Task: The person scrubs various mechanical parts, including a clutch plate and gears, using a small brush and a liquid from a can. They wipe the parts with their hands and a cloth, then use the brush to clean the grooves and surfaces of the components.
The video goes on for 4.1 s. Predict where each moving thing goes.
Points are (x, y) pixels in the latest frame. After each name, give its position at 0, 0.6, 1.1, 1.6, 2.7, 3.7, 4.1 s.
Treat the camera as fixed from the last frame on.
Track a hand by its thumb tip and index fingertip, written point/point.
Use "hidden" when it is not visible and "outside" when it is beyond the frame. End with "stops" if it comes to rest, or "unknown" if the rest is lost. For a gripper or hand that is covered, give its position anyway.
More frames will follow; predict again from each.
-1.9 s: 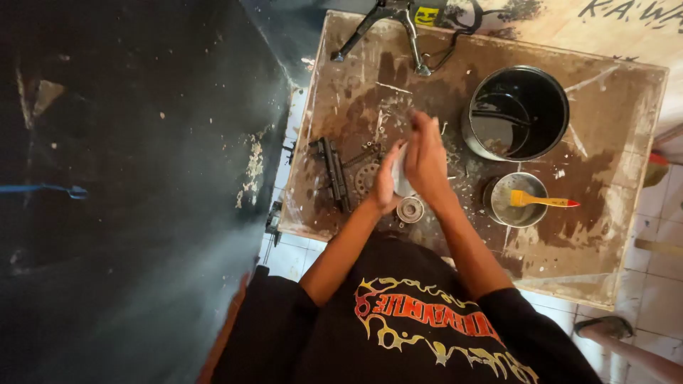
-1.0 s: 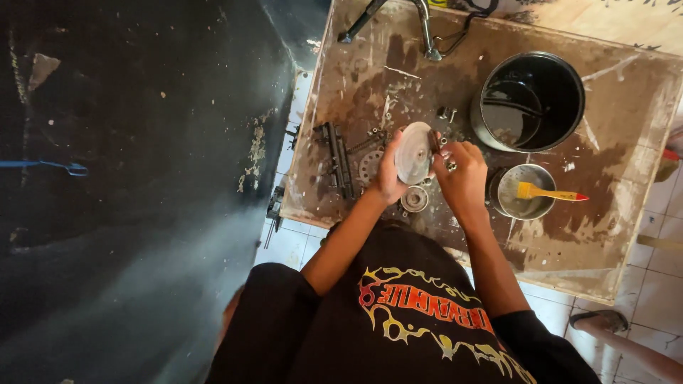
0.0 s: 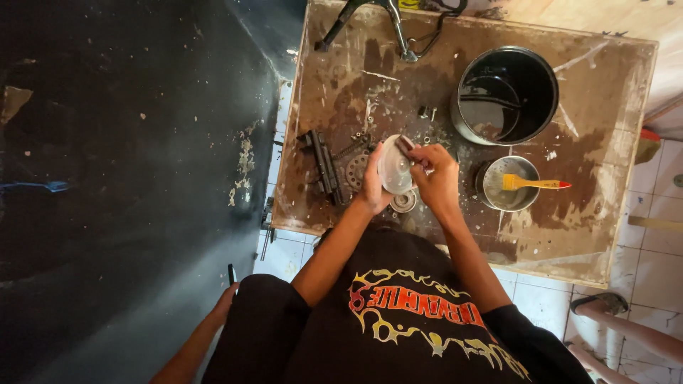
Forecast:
round metal pulley disc: (396, 164) (396, 160) (391, 170) (391, 173) (398, 151) (382, 142) (372, 144)
small folded piece of brown sandpaper: (406, 148) (390, 163) (399, 153) (396, 155) (394, 152) (375, 180) (375, 159)
left hand: (377, 144)/(412, 142) (372, 142)/(413, 145) (378, 149)/(412, 144) (376, 155)/(407, 145) (375, 136)/(401, 127) (358, 126)/(398, 126) (358, 134)/(371, 119)
right hand: (416, 165)/(412, 151) (399, 175)/(393, 163) (393, 187)/(400, 166) (396, 190)/(395, 166) (389, 177)/(402, 167) (380, 191)/(383, 189) (382, 169)/(383, 159)

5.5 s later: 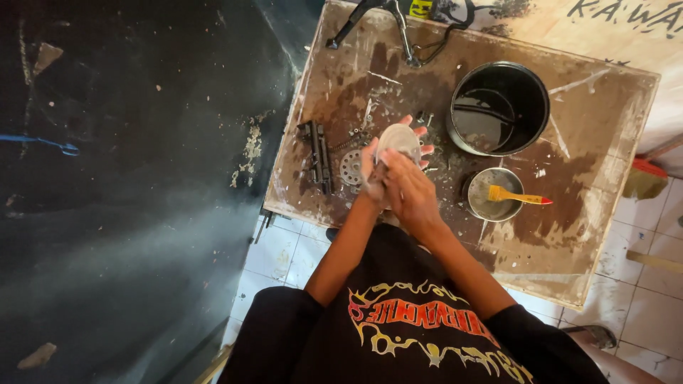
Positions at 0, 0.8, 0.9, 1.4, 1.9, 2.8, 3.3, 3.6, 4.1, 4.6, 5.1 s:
round metal pulley disc: (398, 147) (393, 169) (397, 168) (402, 164) (399, 171) (397, 172) (397, 172) (396, 177) (406, 160) (413, 152) (397, 157)
small folded piece of brown sandpaper: (378, 172) (403, 139) (414, 134) (395, 161) (421, 137) (396, 166) (400, 154) (406, 155) (449, 142) (395, 152) hidden
left hand: (373, 136)/(409, 118) (382, 143)/(421, 133) (381, 143)/(418, 136) (381, 142)/(423, 134) (385, 147)/(421, 144) (385, 150)/(418, 146) (386, 150)/(419, 143) (384, 151)/(420, 145) (402, 154)/(404, 146) (387, 139)/(398, 148) (387, 141)/(396, 146)
right hand: (390, 175)/(386, 156) (407, 157)/(404, 134) (413, 153)/(413, 128) (397, 178)/(396, 154) (417, 155)/(419, 129) (404, 175)/(401, 159) (405, 167)/(404, 146) (409, 169)/(407, 150) (449, 159)/(448, 145) (401, 164)/(397, 145) (400, 155)/(395, 135)

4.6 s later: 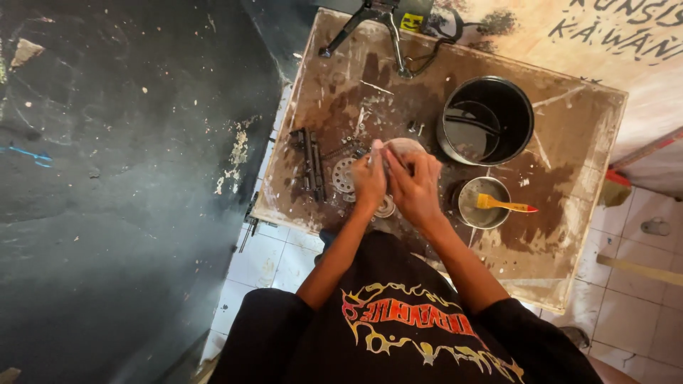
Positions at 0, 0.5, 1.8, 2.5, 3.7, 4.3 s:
round metal pulley disc: (402, 158) (387, 163) (386, 163) (395, 176) (377, 167) (385, 163)
small folded piece of brown sandpaper: (386, 158) hidden hidden (428, 132) hidden (490, 206)
left hand: (377, 146)/(387, 154) (378, 147)/(386, 152) (375, 156)/(380, 160) (389, 160)/(390, 162) (362, 161)/(366, 153) (351, 155)/(375, 142)
right hand: (392, 169)/(389, 151) (390, 161)/(386, 141) (396, 174)/(394, 152) (424, 158)/(427, 133) (462, 210)/(467, 210) (481, 198)/(484, 205)

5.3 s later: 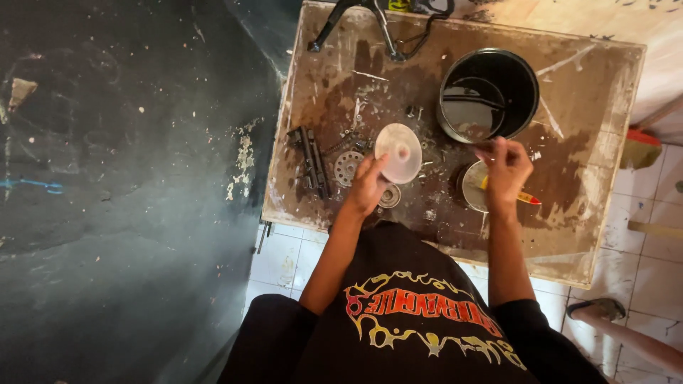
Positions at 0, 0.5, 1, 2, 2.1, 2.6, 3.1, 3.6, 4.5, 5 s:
round metal pulley disc: (398, 154) (391, 163) (394, 162) (399, 159) (390, 162) (402, 157) (384, 167) (386, 162) (392, 165) (384, 158)
small folded piece of brown sandpaper: (482, 148) hidden hidden (397, 147) (403, 143) (402, 149) (401, 156) (399, 144) (373, 157) (374, 167)
left hand: (382, 156)/(394, 149) (365, 149)/(400, 141) (366, 150)/(403, 146) (361, 149)/(399, 149) (360, 152)/(395, 154) (359, 150)/(403, 148) (351, 150)/(389, 148) (366, 150)/(386, 139) (353, 152)/(389, 146) (343, 154)/(377, 141)
right hand: (496, 140)/(492, 143) (383, 181)/(385, 154) (385, 187)/(385, 159) (383, 187)/(383, 171) (384, 184)/(385, 164) (387, 181)/(385, 174) (403, 159)/(402, 153) (408, 156)/(403, 141) (388, 168)/(384, 142) (375, 179)/(375, 150)

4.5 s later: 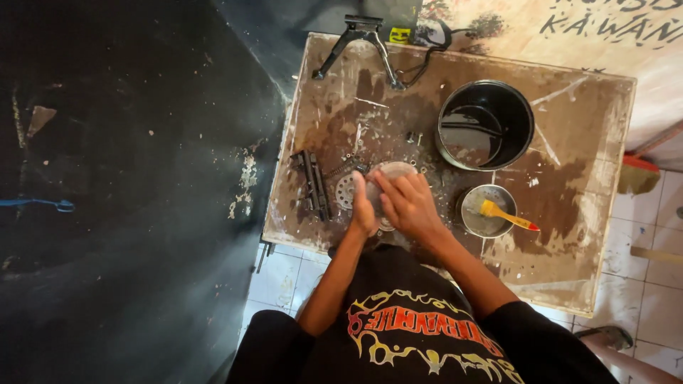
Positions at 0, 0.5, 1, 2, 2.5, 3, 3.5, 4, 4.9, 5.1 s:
round metal pulley disc: (391, 187) (383, 180) (367, 170) (385, 161) (370, 170) (377, 170) (353, 167) (341, 178) (363, 185) (388, 182)
small folded piece of brown sandpaper: (372, 179) (373, 188) (383, 161) (354, 174) hidden hidden hidden hidden hidden hidden
left hand: (353, 175)/(388, 169) (344, 176)/(376, 164) (352, 167)/(363, 156) (347, 166)/(371, 154) (336, 161)/(365, 149) (331, 164)/(368, 149) (335, 166)/(345, 160) (342, 176)/(335, 168) (357, 179)/(357, 171) (358, 176)/(374, 173)
right hand: (387, 190)/(382, 165) (375, 200)/(375, 172) (391, 178)/(383, 156) (373, 185)/(368, 157) (373, 187)/(366, 161) (371, 179)/(364, 156) (365, 207)/(353, 185) (478, 222)/(479, 220) (477, 184)/(479, 186) (374, 211)/(376, 202)

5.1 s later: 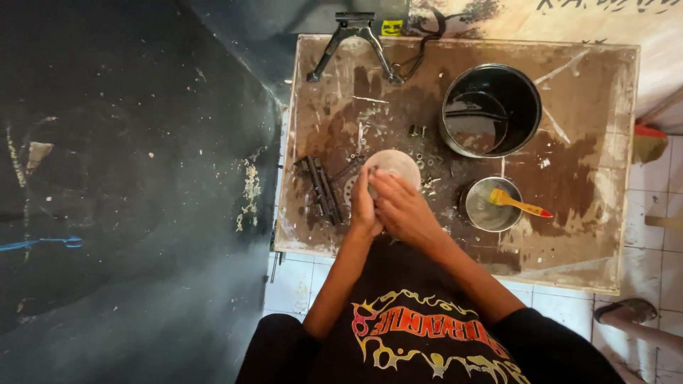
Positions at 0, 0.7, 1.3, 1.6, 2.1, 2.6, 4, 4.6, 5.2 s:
round metal pulley disc: (392, 175) (371, 179) (375, 171) (378, 169) (385, 156) (357, 165) (370, 157) (379, 168) (364, 174)
small folded piece of brown sandpaper: hidden (386, 160) (392, 138) (378, 170) (425, 160) (351, 166) (356, 179) (407, 138) (381, 171)
left hand: (361, 171)/(377, 167) (341, 167)/(361, 162) (353, 148)/(386, 142) (343, 143)/(382, 134) (386, 157)/(384, 150) (308, 170)/(364, 134) (340, 164)/(377, 152) (374, 164)/(374, 152) (343, 161)/(368, 133)
right hand: (379, 208)/(380, 199) (389, 177)/(389, 166) (402, 168)/(399, 168) (392, 188)/(402, 192) (420, 160)/(424, 150) (359, 194)/(356, 162) (373, 189)/(365, 169) (409, 159)/(406, 135) (385, 192)/(384, 173)

